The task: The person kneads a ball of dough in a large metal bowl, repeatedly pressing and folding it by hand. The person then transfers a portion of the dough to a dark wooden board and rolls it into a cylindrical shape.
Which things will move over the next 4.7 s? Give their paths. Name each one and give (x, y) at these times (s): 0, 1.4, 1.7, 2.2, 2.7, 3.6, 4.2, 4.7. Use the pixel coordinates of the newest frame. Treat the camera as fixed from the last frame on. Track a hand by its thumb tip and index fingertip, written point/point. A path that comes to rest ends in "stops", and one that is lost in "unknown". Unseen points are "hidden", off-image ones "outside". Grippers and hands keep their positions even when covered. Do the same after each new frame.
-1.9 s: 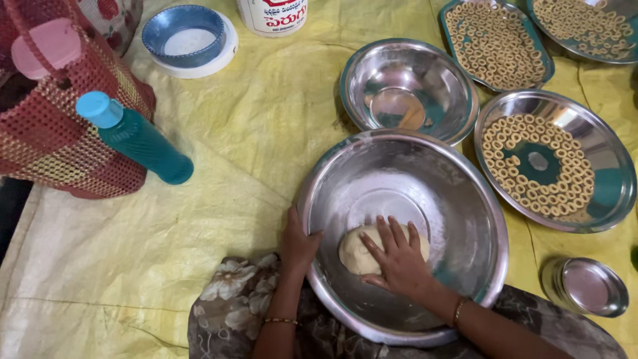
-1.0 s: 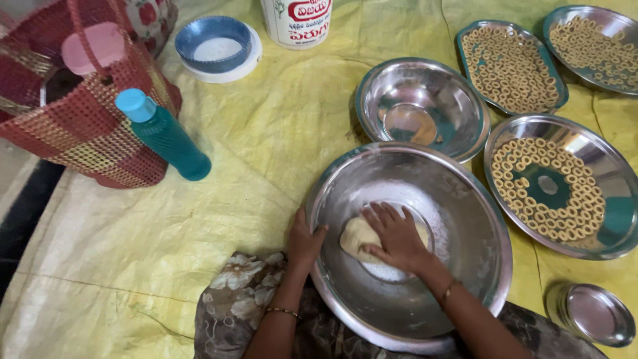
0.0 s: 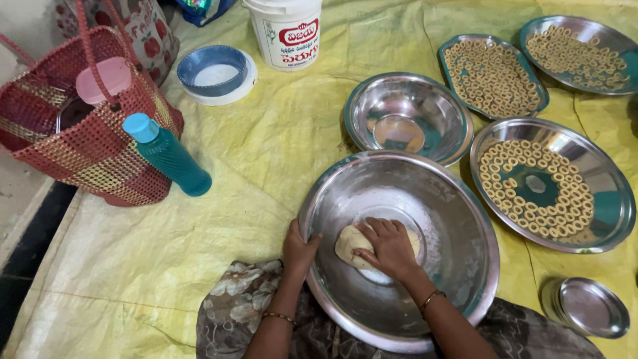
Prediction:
pale dough lump: (373, 245) (382, 237) (378, 225) (374, 258) (384, 249) (398, 271) (387, 265) (376, 212)
right hand: (354, 252)/(357, 222) (366, 232)/(376, 203) (374, 238)/(374, 222) (372, 244)/(375, 226) (392, 239)/(390, 230) (419, 240)/(413, 249) (378, 299)/(381, 246) (363, 209)/(376, 180)

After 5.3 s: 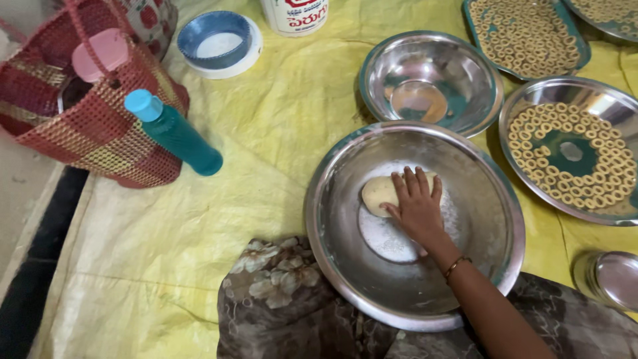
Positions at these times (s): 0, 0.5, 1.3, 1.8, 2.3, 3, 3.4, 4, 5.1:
pale dough lump: (395, 194) (396, 193) (396, 194) (398, 197) (399, 197) (402, 215) (406, 237) (396, 213) (405, 205)
left hand: (344, 244)/(326, 222) (360, 267)/(343, 245) (364, 279)/(353, 260) (360, 266)/(356, 251) (331, 215)/(302, 192) (326, 211)/(311, 207) (328, 214)/(309, 202) (327, 216)/(310, 206) (330, 223)/(311, 215)
right hand: (383, 205)/(397, 173) (381, 204)/(395, 173) (381, 204)/(395, 174) (381, 205)/(397, 178) (383, 217)/(397, 176) (391, 261)/(385, 221) (381, 276)/(370, 240) (379, 235)/(376, 195) (389, 207)/(397, 170)

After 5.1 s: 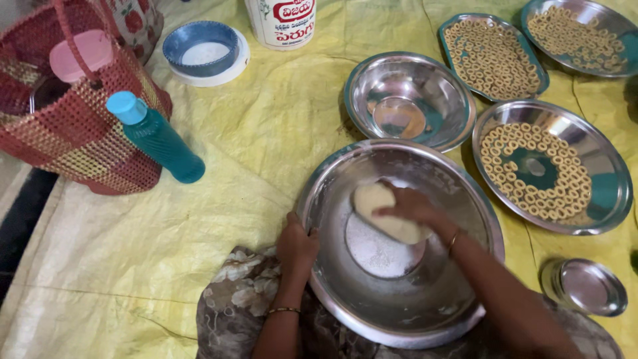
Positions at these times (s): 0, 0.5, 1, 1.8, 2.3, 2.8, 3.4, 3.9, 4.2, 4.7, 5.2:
pale dough lump: (389, 213) (402, 235) (391, 260) (398, 194) (361, 240) (382, 203) (368, 266) (382, 196) (371, 248) (380, 233) (375, 213)
large steel mixing bowl: (400, 242) (397, 237) (397, 240) (377, 224) (388, 237) (395, 241) (398, 244) (395, 242) (395, 240) (399, 244) (400, 242)
left hand: (316, 231)/(297, 223) (314, 228)/(296, 221) (315, 229)/(296, 216) (299, 224)/(280, 214) (307, 226)/(287, 213) (310, 227)/(292, 210) (314, 231)/(296, 216) (311, 232)/(294, 217) (313, 230)/(295, 216) (316, 230)/(298, 214) (318, 227)/(300, 213)
right hand: (373, 215)/(380, 180) (398, 275)/(389, 246) (382, 300)/(369, 248) (391, 206)/(401, 166) (348, 248)/(356, 202) (381, 176)/(395, 144) (351, 308)/(359, 258) (361, 193)/(382, 162) (351, 309)/(351, 278) (368, 235)/(367, 201) (397, 199)/(403, 188)

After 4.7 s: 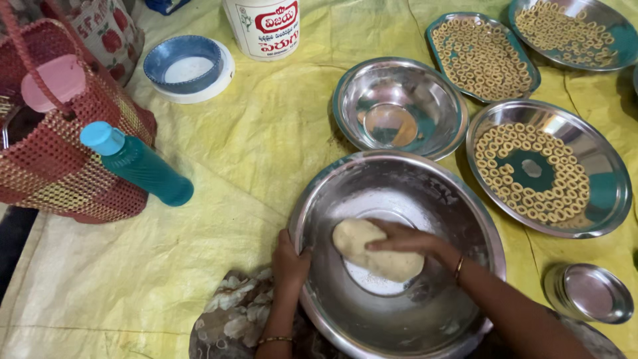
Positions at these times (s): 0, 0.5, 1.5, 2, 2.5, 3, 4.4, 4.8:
pale dough lump: (377, 251) (370, 233) (372, 222) (373, 221) (373, 223) (371, 231) (374, 287) (374, 258)
left hand: (310, 249)/(292, 233) (313, 245)/(294, 232) (302, 237)/(296, 236) (307, 241)/(295, 235) (312, 244)/(293, 234) (309, 247)/(290, 232) stops
right hand: (364, 253)/(362, 216) (393, 216)/(398, 204) (426, 209)/(418, 228) (371, 247)/(382, 208) (396, 214)/(397, 200) (346, 213)/(352, 178) (374, 305)/(371, 257) (346, 257)/(344, 215)

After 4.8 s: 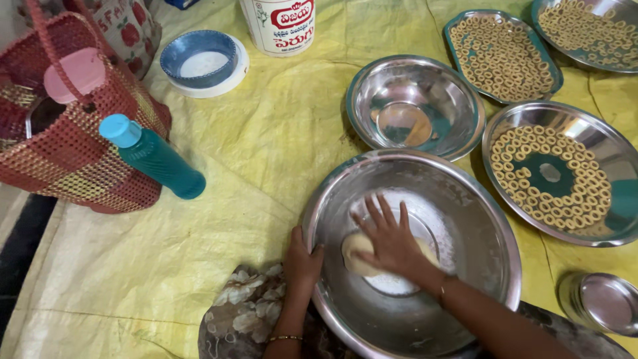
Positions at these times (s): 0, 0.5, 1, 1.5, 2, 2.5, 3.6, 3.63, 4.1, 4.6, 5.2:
pale dough lump: (384, 256) (386, 259) (383, 267) (397, 251) (411, 265) (403, 258) (381, 240) (381, 239) (388, 251) (379, 238) (370, 236)
right hand: (355, 255)/(354, 212) (361, 269)/(359, 235) (365, 301)/(358, 243) (382, 247)/(368, 223) (476, 208)/(432, 199) (417, 303)/(431, 241) (374, 208)/(383, 184) (374, 207)/(383, 184) (428, 218)/(410, 203) (365, 249)/(367, 220) (352, 240)/(352, 217)

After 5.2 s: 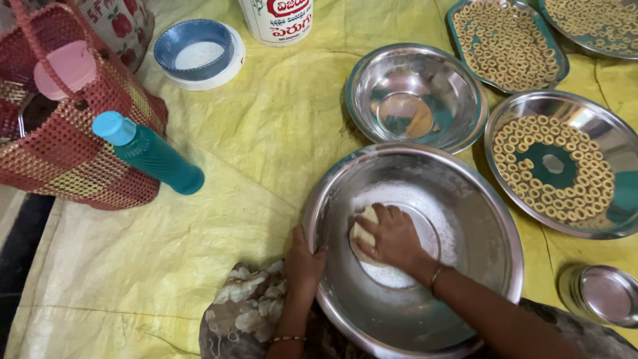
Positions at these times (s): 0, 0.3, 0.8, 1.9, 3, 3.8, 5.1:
pale dough lump: (377, 235) (387, 219) (380, 252) (388, 246) (386, 249) (379, 254) (396, 251)
right hand: (358, 240)/(358, 215) (375, 193)/(371, 186) (382, 266)/(386, 224) (471, 234)/(452, 257) (383, 263)/(394, 223) (366, 248)/(362, 230) (384, 305)/(379, 258)

